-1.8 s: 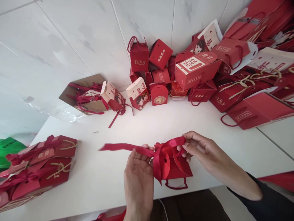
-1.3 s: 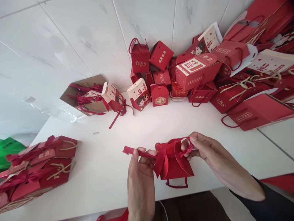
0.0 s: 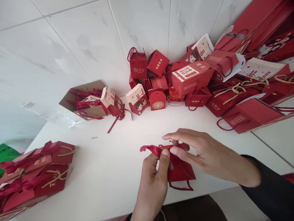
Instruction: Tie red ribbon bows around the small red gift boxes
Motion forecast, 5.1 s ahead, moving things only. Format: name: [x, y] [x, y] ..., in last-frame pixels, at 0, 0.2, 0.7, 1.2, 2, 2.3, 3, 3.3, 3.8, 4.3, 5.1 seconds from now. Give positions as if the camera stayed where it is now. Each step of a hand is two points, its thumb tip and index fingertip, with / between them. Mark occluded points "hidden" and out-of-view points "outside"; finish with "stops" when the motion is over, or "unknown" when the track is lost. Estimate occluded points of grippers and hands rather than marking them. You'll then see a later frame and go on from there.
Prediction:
red satin ribbon: [158, 150] [159, 150] [168, 154] [168, 152] [174, 157] [175, 157] [179, 159] [178, 159] [178, 160] [178, 158] [179, 166]
left hand: [169, 147]/[174, 166] [166, 146]/[175, 152] [172, 155]/[175, 153] [168, 153]/[171, 151] [174, 159]/[176, 156] [170, 156]/[172, 157] [163, 163]/[163, 167] [158, 161]/[157, 160] [157, 161]/[159, 167] [164, 158]/[168, 156] [159, 150]/[166, 163]
right hand: [172, 148]/[161, 143] [178, 145]/[172, 147] [175, 147]/[169, 150] [174, 149]/[175, 155] [180, 141]/[178, 146] [181, 152]/[179, 151] [194, 148]/[197, 150] [194, 150]/[199, 154] [196, 150]/[200, 156] [194, 150]/[192, 152] [193, 141]/[189, 142]

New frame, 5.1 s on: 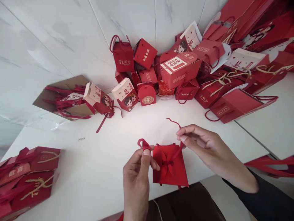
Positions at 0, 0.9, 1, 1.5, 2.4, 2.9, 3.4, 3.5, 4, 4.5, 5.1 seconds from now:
small red gift box with cord handles: [170, 166] [172, 168] [173, 167] [170, 166] [175, 161] [172, 159] [168, 162] [167, 162] [166, 165] stops
red satin ribbon: [167, 162] [171, 163] [171, 159] [159, 148] [173, 145] [171, 152] [165, 152] [165, 152] [164, 160] [165, 160] [161, 155]
left hand: [147, 148]/[155, 161] [153, 146]/[158, 157] [157, 152]/[161, 160] [165, 156]/[167, 157] [176, 160]/[175, 146] [166, 157]/[160, 145] [158, 158]/[152, 149] [157, 158]/[151, 149] [153, 169]/[158, 159] [160, 164]/[165, 159] [160, 152]/[166, 158]
right hand: [180, 136]/[177, 137] [174, 150]/[166, 144] [176, 147]/[167, 147] [170, 152]/[155, 149] [180, 150]/[173, 153] [188, 153]/[183, 152] [182, 148]/[178, 150] [181, 147]/[176, 150] [176, 146]/[173, 149] [170, 158]/[164, 158] [172, 158]/[165, 161]

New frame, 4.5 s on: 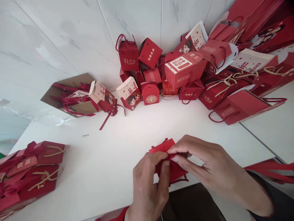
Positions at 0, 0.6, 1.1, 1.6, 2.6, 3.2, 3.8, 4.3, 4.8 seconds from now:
red satin ribbon: [168, 158] [164, 153] [167, 160] [166, 152] [164, 152] [162, 160] [167, 156] [168, 156] [170, 160]
left hand: [163, 162]/[169, 156] [164, 150]/[169, 156] [175, 157]/[179, 165] [166, 149]/[175, 151] [168, 149]/[175, 156] [169, 157]/[171, 157] [161, 159]/[164, 154] [160, 159]/[166, 158] [151, 168]/[159, 166]
right hand: [174, 156]/[168, 156] [175, 156]/[168, 158] [175, 159]/[164, 156] [175, 151]/[168, 151] [176, 158]/[167, 150] [171, 159]/[164, 149] [171, 152]/[168, 156] [172, 150]/[171, 155] [180, 145]/[180, 151]

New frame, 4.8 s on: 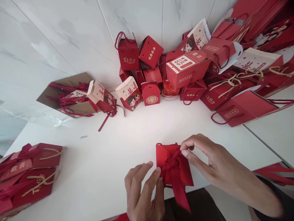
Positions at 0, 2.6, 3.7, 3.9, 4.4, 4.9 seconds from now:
small red gift box with cord handles: [174, 166] [114, 157] [127, 161] [128, 161] [128, 164] [133, 167]
red satin ribbon: [172, 165] [111, 156] [125, 159] [125, 160] [126, 162] [131, 167]
left hand: [152, 172]/[160, 171] [111, 172]/[93, 154] [123, 163]/[122, 159] [124, 163]/[123, 158] [126, 165]/[128, 161] [129, 172]/[127, 167]

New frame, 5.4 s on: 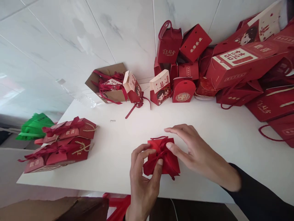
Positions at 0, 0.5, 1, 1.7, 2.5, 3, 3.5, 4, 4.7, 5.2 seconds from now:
small red gift box with cord handles: [163, 158] [164, 160] [164, 161] [165, 159] [166, 158] [167, 159] [167, 162] [166, 163] [169, 160] [95, 134]
red satin ribbon: [161, 154] [161, 160] [161, 159] [161, 155] [163, 156] [166, 156] [164, 161] [164, 161] [167, 155] [90, 128]
left hand: [157, 159]/[157, 154] [157, 162]/[158, 165] [154, 161]/[155, 168] [157, 160]/[161, 160] [160, 161]/[162, 156] [159, 160]/[164, 159] [157, 160]/[160, 169] [154, 167]/[155, 173] [165, 184]/[150, 139] [103, 138]/[78, 133]
right hand: [171, 144]/[166, 139] [165, 150]/[170, 153] [168, 144]/[170, 144] [173, 146]/[174, 149] [171, 161]/[173, 160] [170, 141]/[167, 140] [164, 143]/[168, 149] [167, 140]/[169, 145] [179, 141]/[172, 137] [176, 148]/[172, 148]

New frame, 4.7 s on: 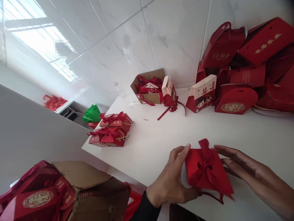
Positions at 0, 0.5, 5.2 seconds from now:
small red gift box with cord handles: [207, 171] [133, 126] [141, 117]
red satin ribbon: [205, 166] [130, 120] [135, 114]
left hand: [198, 195]/[187, 143] [138, 131]/[122, 122] [231, 102]/[235, 78]
right hand: [223, 155]/[212, 148] [216, 162]/[209, 161] unknown

